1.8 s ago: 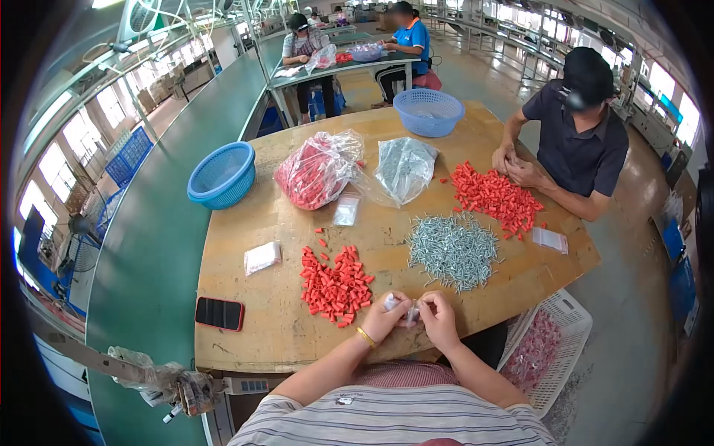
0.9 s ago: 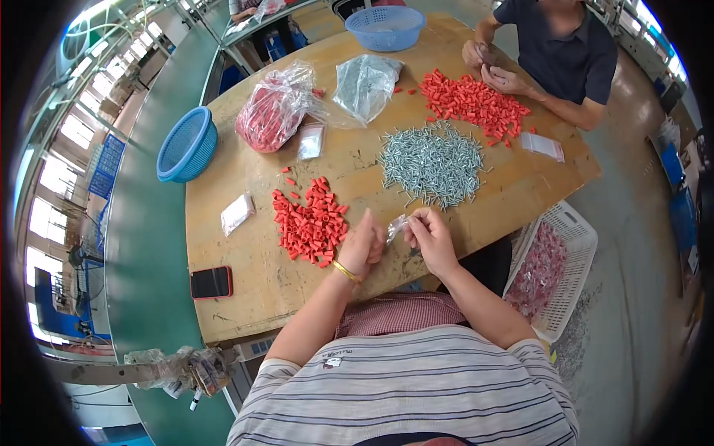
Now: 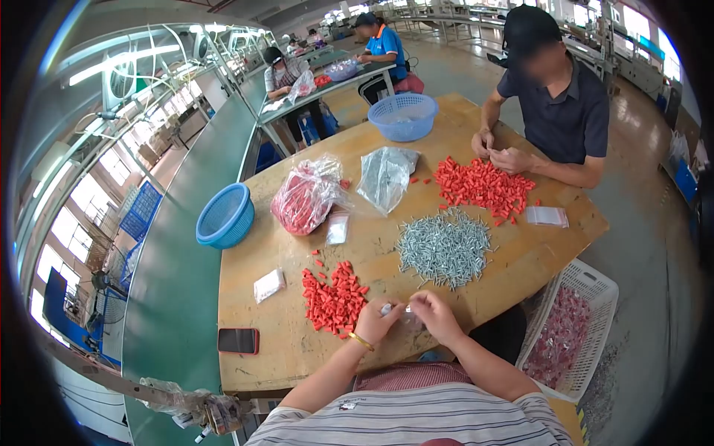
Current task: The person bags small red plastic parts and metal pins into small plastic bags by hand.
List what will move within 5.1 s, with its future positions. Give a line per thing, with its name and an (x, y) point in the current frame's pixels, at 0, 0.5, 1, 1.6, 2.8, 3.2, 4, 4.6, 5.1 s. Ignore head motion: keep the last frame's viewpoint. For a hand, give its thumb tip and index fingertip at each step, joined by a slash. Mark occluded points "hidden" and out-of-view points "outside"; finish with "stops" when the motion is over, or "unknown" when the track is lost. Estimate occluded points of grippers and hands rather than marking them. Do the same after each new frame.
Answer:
bunch of empty clear bags: (387, 309) (384, 307) (384, 309) (387, 311) (387, 315) (388, 314) (391, 318) (401, 323) (389, 330)
left hand: (400, 309)/(399, 308) (404, 305)/(404, 306) (405, 305)/(405, 304) (403, 308)/(400, 310) (405, 316)/(402, 313) (404, 314)/(402, 312) (402, 315)/(399, 312) (402, 321)/(404, 313) (397, 327)/(393, 323)
right hand: (414, 304)/(411, 303) (413, 306)/(411, 306) (413, 305)/(411, 305) (414, 304)/(415, 303) (412, 307)/(414, 306) (410, 314)/(411, 312) (409, 312)/(413, 309) (414, 312)/(416, 310) (362, 285)/(362, 271)

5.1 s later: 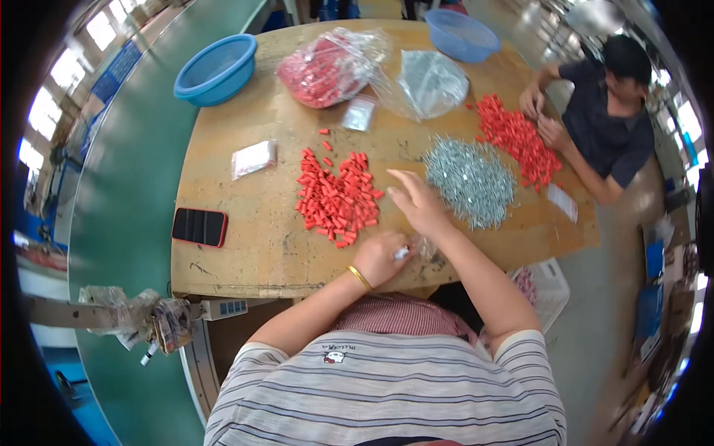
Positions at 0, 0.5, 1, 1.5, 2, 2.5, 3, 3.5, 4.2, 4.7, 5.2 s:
small clear zip bag: (424, 249) (419, 245) (422, 250) (425, 255) (427, 260) (434, 279) (423, 273) (427, 267) (435, 246) (433, 251) (436, 254)
bunch of empty clear bags: (402, 253) (406, 250) (409, 254) (410, 258) (411, 262) (416, 282) (400, 277) (400, 269) (420, 257) (421, 258) (411, 259)
pile of red plastic parts: (339, 197) (341, 199) (349, 207) (362, 185) stops
left hand: (412, 253)/(409, 247) (408, 248)/(410, 241) (412, 251)/(414, 238) (416, 255)/(418, 240) (416, 259)/(420, 251) (419, 286)/(421, 279) (410, 281)/(409, 275) (411, 273)/(410, 266) (419, 253)/(424, 245) (421, 255)/(427, 247) (421, 259)/(421, 252)
right hand: (391, 192)/(392, 174) (301, 156)/(307, 142) (324, 198)/(321, 180) (327, 225)/(308, 211) (360, 204)/(344, 197) (406, 216)/(400, 208) (405, 231)/(392, 220) (416, 222)/(411, 215) (446, 242)/(441, 221) (454, 248)/(444, 241) (456, 212)/(457, 207)

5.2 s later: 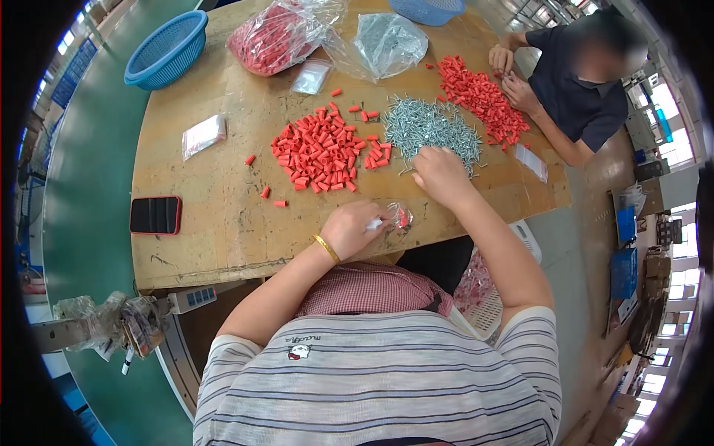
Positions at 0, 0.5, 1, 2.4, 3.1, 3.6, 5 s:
small clear zip bag: (400, 217) (400, 217) (401, 216) (406, 216) (421, 231) hidden hidden
bunch of empty clear bags: (374, 224) (374, 224) (374, 223) (370, 207) (384, 209) (377, 216) (373, 211)
left hand: (385, 224)/(384, 217) (384, 224)/(382, 217) (384, 223)/(384, 217) (397, 210)/(397, 208) (404, 214)/(410, 216) (388, 195)/(394, 207) (392, 211)/(390, 209)
right hand: (419, 173)/(419, 167) (440, 179)/(438, 175) (431, 172)/(434, 169) (420, 210)/(417, 210) (436, 224)/(433, 228) (431, 240)/(434, 231) (408, 216)/(407, 207)

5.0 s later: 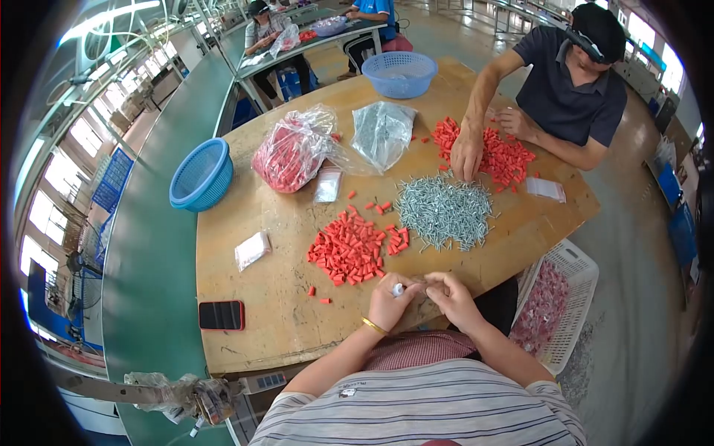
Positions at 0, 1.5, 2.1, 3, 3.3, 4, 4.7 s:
small clear zip bag: (419, 285) (423, 287) (424, 288) (416, 291) (415, 293) (403, 295) (396, 316)
bunch of empty clear bags: (398, 290) (400, 297) (404, 297) (400, 295) (395, 297) (386, 306) (385, 317)
left hand: (415, 286)/(413, 284) (417, 294)/(413, 293) (418, 302)/(415, 297) (415, 292)/(413, 287) (403, 295)/(401, 286) (396, 307)/(395, 299) (383, 315)/(383, 301)
right hand: (429, 287)/(428, 279) (429, 285)/(426, 289) (429, 290)/(429, 292) (424, 294)/(425, 292) (419, 290)/(420, 291) (410, 293)/(409, 294) (314, 296)/(308, 292)

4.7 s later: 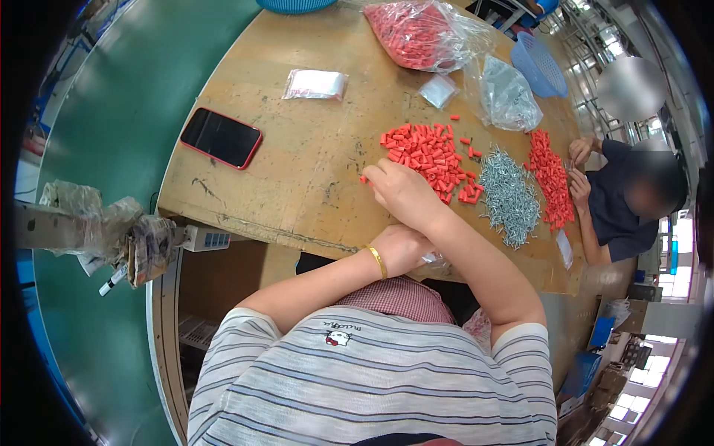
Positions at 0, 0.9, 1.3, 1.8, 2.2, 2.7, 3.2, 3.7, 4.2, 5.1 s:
small clear zip bag: (442, 264) (445, 258) (444, 254) (447, 263) (454, 252) (463, 257) (457, 255) (457, 256) (466, 249) (483, 256)
bunch of empty clear bags: (430, 258) (427, 257) (426, 258) (428, 262) (439, 255) (448, 259) (442, 251) (442, 250) (452, 246) (461, 236)
small red plastic part: (364, 180) (446, 253) hidden hidden hidden hidden hidden hidden hidden hidden
small red plastic part: (404, 200) (404, 200) (404, 200) (410, 208) (466, 245) hidden hidden hidden hidden hidden
left hand: (430, 255)/(438, 241) (435, 253)/(441, 249) (433, 254)/(443, 250) (434, 260)/(439, 257) (444, 253)/(452, 247) (456, 258)/(463, 254) (451, 254)/(453, 249) (451, 252)/(453, 249) (456, 247)/(464, 242) (477, 247)/(481, 240)
right hand: (376, 188)/(374, 180) (452, 247)/(453, 241) (454, 242)/(452, 235) (412, 211)/(410, 201) (463, 248)/(467, 242) (495, 227)/(499, 224) (491, 220)/(497, 219) (485, 212)/(485, 206) (482, 234)/(485, 232) (496, 252)/(494, 251)

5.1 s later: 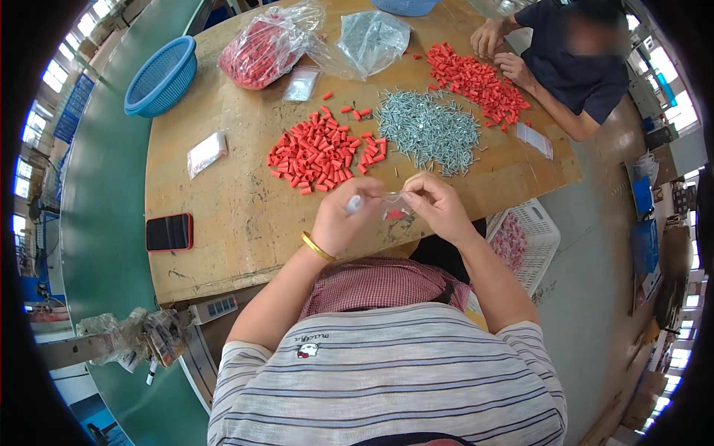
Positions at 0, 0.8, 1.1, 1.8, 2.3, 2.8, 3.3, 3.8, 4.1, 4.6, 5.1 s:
bunch of empty clear bags: (355, 203) (348, 199) (352, 197) (357, 200) (354, 202) (357, 204) (352, 203) (354, 206) (349, 203) (355, 207) (369, 211)
right hand: (407, 196)/(406, 196) (401, 197)/(401, 196) (403, 198)/(403, 197) (394, 199)/(396, 197) (396, 197)/(396, 197) (399, 203)/(399, 202) (401, 205)/(401, 203) (396, 208)/(398, 203) (398, 208)/(399, 202) (402, 206)/(403, 203) (513, 228)/(514, 227)

